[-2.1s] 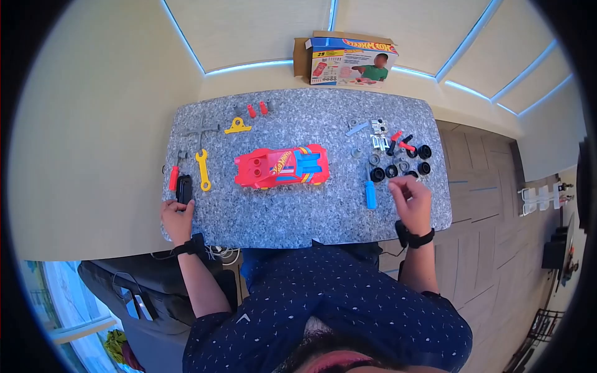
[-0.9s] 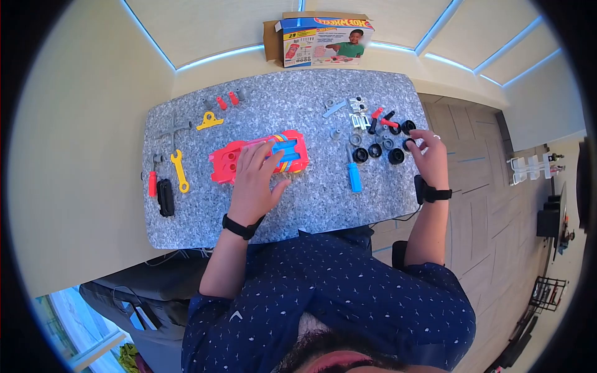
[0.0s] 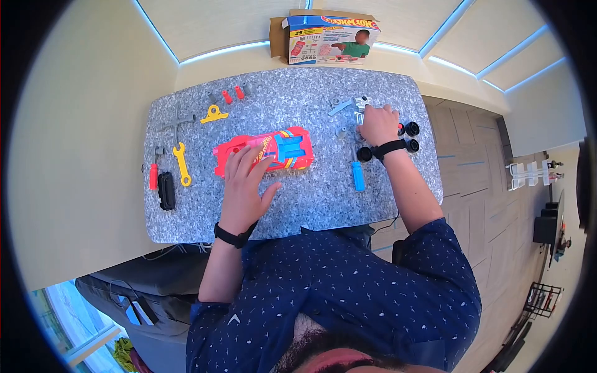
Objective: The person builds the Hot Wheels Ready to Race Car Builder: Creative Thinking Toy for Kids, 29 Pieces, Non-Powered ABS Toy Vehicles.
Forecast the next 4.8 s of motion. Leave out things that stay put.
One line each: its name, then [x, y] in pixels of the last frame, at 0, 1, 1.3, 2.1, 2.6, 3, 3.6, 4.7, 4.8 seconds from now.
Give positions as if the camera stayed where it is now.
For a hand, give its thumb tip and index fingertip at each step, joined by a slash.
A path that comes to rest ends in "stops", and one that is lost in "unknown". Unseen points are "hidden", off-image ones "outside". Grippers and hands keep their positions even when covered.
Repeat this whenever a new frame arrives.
chrome engine piece with long pipes: [361, 118] [287, 158] [291, 147] stops
chrome engine block with two holes: [362, 103] [362, 103] [362, 103] [362, 102] [362, 101] [315, 109] [286, 166] [237, 152] [237, 152]
left hand: [276, 185]/[271, 158] [292, 174]/[280, 138] [287, 169]/[279, 134] [289, 179]/[289, 151] [293, 177]/[290, 149] [292, 161]/[282, 127] [277, 179]/[269, 159] [229, 165]/[227, 139] [229, 164]/[228, 142]
right hand: [362, 126]/[369, 120] [298, 180]/[292, 142] [300, 162]/[293, 136] [340, 114]/[343, 97] [361, 105]/[359, 100] [319, 125]/[321, 98] [285, 176]/[286, 158] [383, 128]/[386, 119] [394, 121]/[398, 110]

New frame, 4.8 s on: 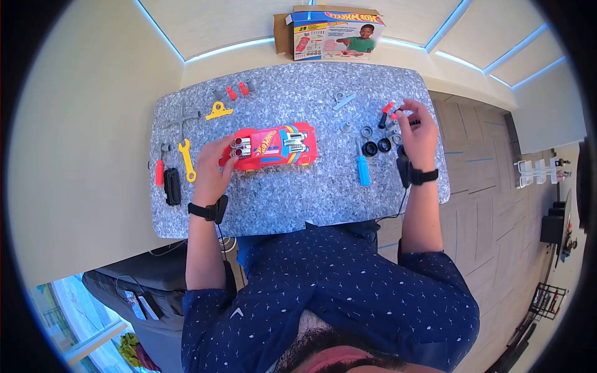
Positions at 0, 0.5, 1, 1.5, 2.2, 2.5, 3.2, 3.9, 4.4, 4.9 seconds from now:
red plastic screw: [388, 107] [386, 107] [276, 157] [232, 142] [237, 142] [237, 142] [237, 142] [237, 142] hidden hidden
red plastic screw: [397, 117] [397, 117] [397, 117] [397, 117] [400, 118] [400, 115] [241, 148] [235, 152] stops
blue toy screwdriver: [362, 166] [362, 166] [362, 166] [362, 166] [362, 166] [362, 166] [363, 162] [364, 158] [237, 118] [218, 122]
left hand: [233, 159]/[232, 137] [235, 162]/[231, 140] [273, 159]/[265, 137] [235, 142]/[229, 118] [225, 158]/[214, 132] [214, 161]/[202, 139] [242, 154]/[234, 137] [230, 156]/[223, 142] [236, 134]/[232, 119] [232, 138]/[227, 127]
right hand: [399, 114]/[402, 104] [389, 108]/[389, 103] [285, 164]/[283, 152] [402, 127]/[404, 122] [407, 123]/[408, 118] [408, 120]/[409, 118] [312, 164]/[315, 151] [364, 163]/[367, 149] [236, 129]/[234, 112] [216, 133]/[213, 114]

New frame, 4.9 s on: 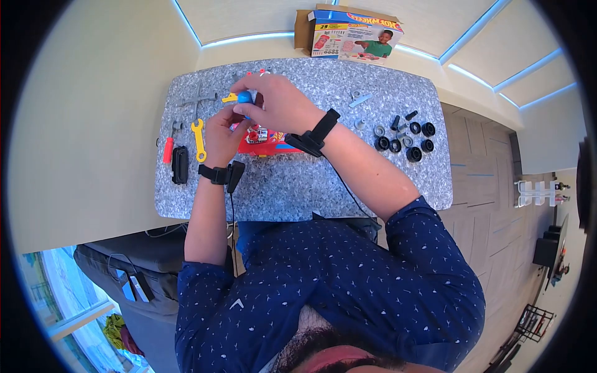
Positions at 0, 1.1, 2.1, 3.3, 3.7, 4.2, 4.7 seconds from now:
blue toy screwdriver: [244, 99] [242, 105] [238, 120] [244, 119] [242, 121] [248, 103] [251, 109]
left hand: [250, 121]/[246, 109] [249, 125]/[244, 103] [246, 135]/[240, 115] [251, 136]/[242, 112] [250, 135]/[239, 109] [261, 138]/[251, 119] [261, 144]/[254, 126]
right hand: [239, 110]/[238, 92] [235, 117]/[238, 104] [231, 126]/[231, 107] [238, 136]/[237, 112] [240, 135]/[233, 117] [246, 112]/[238, 93] [239, 115]/[252, 99]

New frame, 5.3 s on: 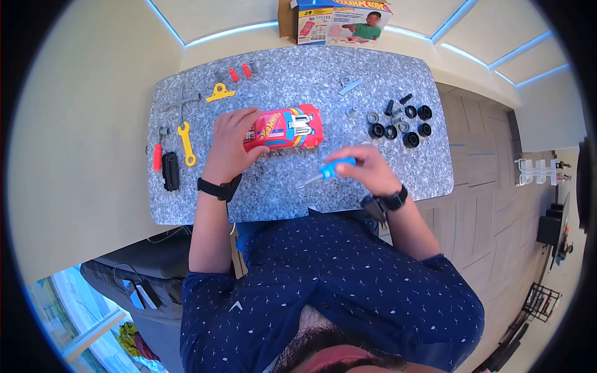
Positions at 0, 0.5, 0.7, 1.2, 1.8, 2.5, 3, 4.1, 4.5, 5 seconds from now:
red toy car body: [275, 129] [280, 129] [282, 137] [290, 166] [290, 166] [294, 155] [303, 152] [299, 150] [297, 150] [303, 155]
blue toy screwdriver: [331, 170] [376, 155] [388, 137] [364, 147] [375, 150] [424, 148] [332, 177] [396, 137] [390, 146] [356, 175]
black toy wheel: [376, 131] [376, 131] [378, 130] [343, 143] [330, 123] stops
large black toy wheel: [410, 139] [410, 139] [410, 139] [410, 139] [410, 139] [414, 140] [299, 179] [284, 177] stops
black wheel rim ring: [390, 132] [390, 132] [390, 132] [390, 132] [390, 132] [390, 132] [390, 132] [389, 136] [376, 150] [330, 175]
left hand: [262, 150]/[261, 111] [252, 163]/[256, 115] [256, 173]/[253, 125] [268, 193]/[265, 157] [270, 191]/[269, 163] [273, 176]/[274, 158] [284, 180]/[284, 151] [277, 172]/[279, 151] [277, 174]/[276, 148] [295, 190]/[285, 161]
right hand: [335, 167]/[331, 153] [367, 157]/[368, 146] [377, 141]/[384, 123] [340, 159]/[343, 128] [347, 155]/[354, 130] [408, 147]/[416, 129] [306, 199]/[304, 176] [384, 140]/[392, 127] [379, 149]/[378, 139] [337, 175]/[332, 163]

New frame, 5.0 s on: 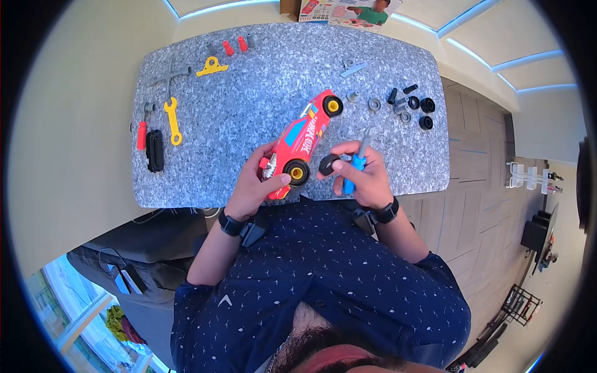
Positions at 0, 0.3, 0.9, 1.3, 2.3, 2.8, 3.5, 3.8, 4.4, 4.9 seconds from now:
red toy car body: [300, 140] [297, 130] [299, 129] [293, 125] [291, 124] [289, 128] [277, 130] [277, 130] [277, 130] [274, 134]
blue toy screwdriver: [356, 166] [340, 164] [331, 161] [324, 171] [395, 125] [423, 90] [307, 130] [302, 131] [291, 148] [248, 151]
black wheel rim ring: [328, 164] [303, 164] [302, 163] [295, 159] [263, 150] stops
black plastic screw: [410, 89] [410, 89] [410, 89] [410, 89] [410, 89] [410, 88] [268, 129] [249, 137] hidden hidden
left hand: [289, 177]/[279, 143] [294, 174]/[275, 138] [292, 175]/[276, 139] [288, 168]/[275, 139] [271, 178]/[261, 129] [252, 163]/[257, 125] [271, 165]/[257, 122] [251, 148]/[248, 126] [263, 154]/[259, 131] [257, 154]/[260, 138]
right hand: [335, 164]/[331, 151] [313, 165]/[316, 156] [306, 164]/[309, 158] [296, 180]/[301, 157] [380, 117]/[390, 105] [412, 90]/[419, 80] [285, 141]/[279, 124] [279, 142]/[274, 113] [290, 160]/[274, 137] [250, 155]/[242, 145]

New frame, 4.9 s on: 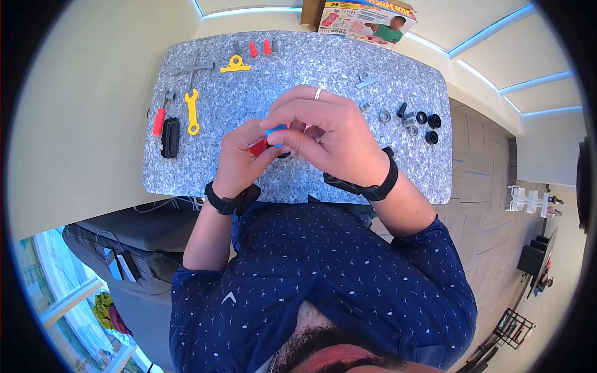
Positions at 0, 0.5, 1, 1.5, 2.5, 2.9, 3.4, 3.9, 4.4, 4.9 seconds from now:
red toy car body: [294, 131] [297, 131] [297, 132] [304, 133] [313, 126] [291, 141] [286, 140] [283, 139] [284, 138] [284, 134]
blue toy screwdriver: [276, 134] [280, 131] [278, 134] [276, 132] [423, 137] [396, 158] [356, 151] [342, 154] [375, 135] [391, 126]
gray wheel rim ring: [413, 128] [413, 128] [413, 128] [413, 128] [414, 132] [374, 158] [331, 154] [324, 155] [328, 148] [328, 148]
left hand: [276, 147]/[280, 133] [284, 148]/[280, 111] [282, 152]/[274, 107] [286, 159]/[285, 126] [288, 150]/[306, 119] [305, 166]/[311, 130] [326, 172]/[327, 141] [323, 172]/[327, 132] [323, 170]/[328, 137] [324, 163]/[325, 132]
right hand: [278, 138]/[272, 128] [266, 154]/[275, 120] [269, 164]/[267, 124] [279, 144]/[277, 123] [415, 137]/[418, 129] [375, 157]/[374, 145] [332, 155]/[332, 146] [325, 154]/[326, 146] [350, 135]/[353, 123] [380, 123]/[384, 111]

